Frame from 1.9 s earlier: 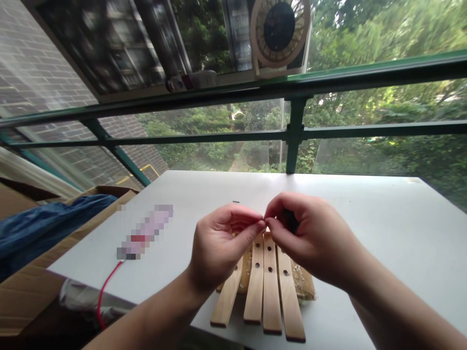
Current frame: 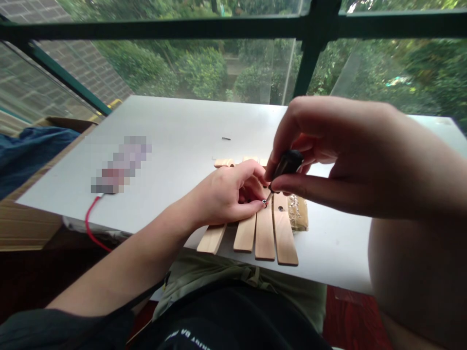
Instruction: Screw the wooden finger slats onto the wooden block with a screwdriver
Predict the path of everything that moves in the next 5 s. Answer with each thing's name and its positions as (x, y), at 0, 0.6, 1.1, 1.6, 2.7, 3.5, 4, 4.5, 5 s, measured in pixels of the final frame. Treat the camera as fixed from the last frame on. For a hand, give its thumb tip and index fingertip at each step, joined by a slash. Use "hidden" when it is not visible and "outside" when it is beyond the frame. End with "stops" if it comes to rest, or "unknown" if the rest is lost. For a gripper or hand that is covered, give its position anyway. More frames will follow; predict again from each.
black-handled screwdriver: (285, 168) (286, 169) (286, 168) (285, 168) (279, 166) (276, 173) (271, 187) (275, 189) (279, 191)
wooden finger slat: (264, 218) (264, 218) (264, 218) (264, 218) (267, 218) (267, 219) (261, 217) (265, 177) (265, 172)
left hand: (259, 203)/(263, 190) (260, 204)/(261, 194) (262, 202)/(264, 195) (261, 203)/(267, 200) (263, 205)/(267, 203) (266, 206)/(268, 207) (265, 215)/(264, 208) (265, 207)/(255, 210) (272, 207)/(253, 211)
right hand: (281, 180)/(280, 165) (281, 184)/(278, 169) (285, 184)/(277, 167) (280, 186)/(275, 167) (274, 184)/(271, 166) (269, 189)/(275, 192) (258, 203)/(267, 196) (252, 198)/(246, 203) unknown

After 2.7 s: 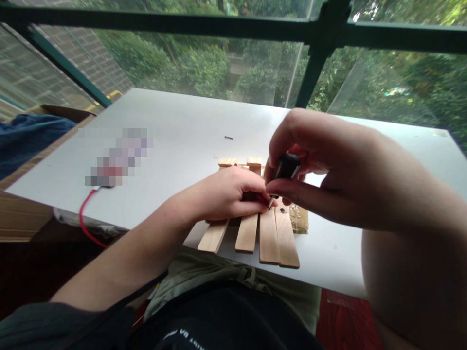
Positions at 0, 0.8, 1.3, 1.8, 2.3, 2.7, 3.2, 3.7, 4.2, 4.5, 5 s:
black-handled screwdriver: (285, 170) (282, 177) (275, 190) (279, 192) (282, 194) (285, 195) (293, 183) (295, 182) (288, 194) (281, 206) (292, 217)
wooden finger slat: (268, 220) (268, 221) (262, 218) (267, 178) (267, 173) (260, 204) (259, 215) (261, 215) stops
left hand: (264, 207)/(268, 205) (267, 208)/(269, 209) (265, 217)/(265, 210) (266, 208)/(255, 211) (273, 209)/(254, 212) (270, 214)/(270, 214) (267, 209)/(270, 210) (268, 205)/(277, 206) (261, 205)/(272, 206) stops
right hand: (278, 187)/(277, 169) (273, 192)/(280, 195) (262, 205)/(271, 198) (258, 200)/(251, 205) unknown

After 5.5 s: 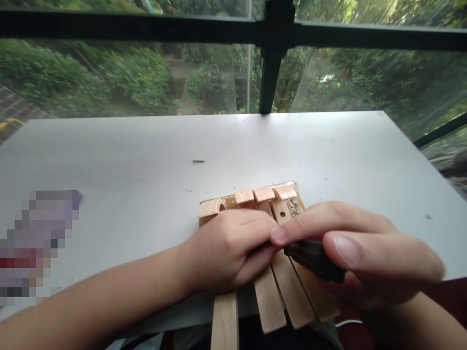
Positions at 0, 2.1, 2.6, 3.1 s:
black-handled screwdriver: (312, 257) hidden (324, 273) (321, 275)
wooden finger slat: (282, 264) (270, 232) (270, 235) (269, 228)
left hand: (277, 249)/(283, 247) (282, 261)/(281, 261) (280, 257)/(276, 264) (278, 256)/(277, 265)

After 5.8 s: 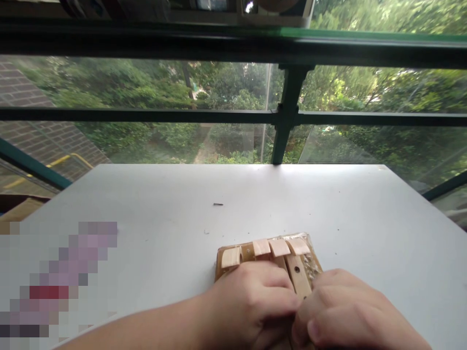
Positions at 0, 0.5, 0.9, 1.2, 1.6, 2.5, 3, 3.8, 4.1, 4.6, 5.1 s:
black-handled screwdriver: hidden hidden hidden hidden outside (345, 349) outside outside (335, 343) (339, 335) (346, 347)
wooden finger slat: (282, 264) (283, 268) (282, 268) (281, 263) (298, 330) (298, 328) (298, 330) (290, 299) (287, 284) (299, 329) (300, 335)
left hand: (301, 326)/(295, 329) (297, 323)/(290, 325) (298, 323)/(290, 325) (296, 319)/(293, 323) (296, 318)/(298, 325) (300, 319)/(297, 321) (298, 319)/(303, 323) (299, 320)/(300, 325) (302, 328)/(292, 332) (301, 321)/(300, 320) (299, 321)/(297, 323)

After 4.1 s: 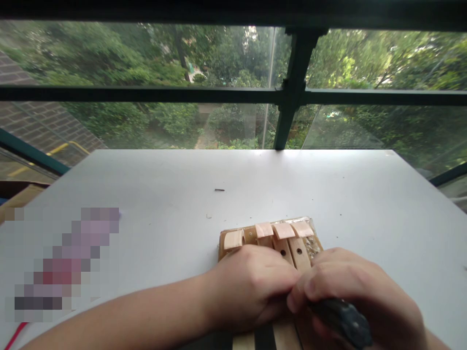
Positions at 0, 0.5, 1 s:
black-handled screwdriver: (339, 318) (343, 311) (351, 323)
wooden finger slat: (288, 264) (300, 304) (301, 310)
left hand: (303, 304)/(293, 307) (303, 298)/(301, 296) (301, 297)/(298, 299)
right hand: (317, 323)/(308, 308) (324, 318)/(314, 301) (325, 328)/(310, 292)

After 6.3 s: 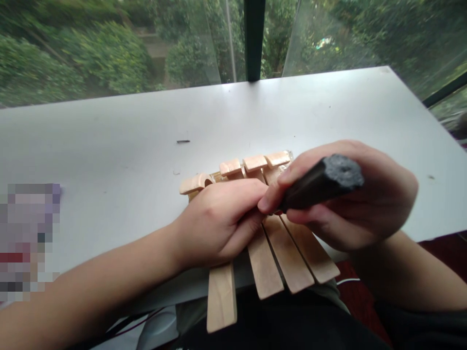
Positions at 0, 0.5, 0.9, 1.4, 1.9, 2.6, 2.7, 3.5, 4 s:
black-handled screwdriver: (317, 186) (323, 190) (325, 195) (316, 197) (299, 192) (306, 189) hidden hidden hidden
wooden finger slat: (275, 230) (274, 231) (277, 234) (280, 239) (296, 259) (296, 259) (296, 259) (282, 245) (285, 243)
left hand: (261, 215)/(271, 218) (260, 220)/(267, 220) (268, 223)/(274, 220) (268, 221)/(264, 224) unknown
right hand: (284, 209)/(279, 186) (282, 212)/(280, 193) (277, 227)/(282, 198) (282, 241)/(299, 209) (278, 234)/(288, 204) (279, 241)/(284, 198) (281, 247)/(276, 208) (277, 221)/(275, 229) (277, 212)/(272, 219)

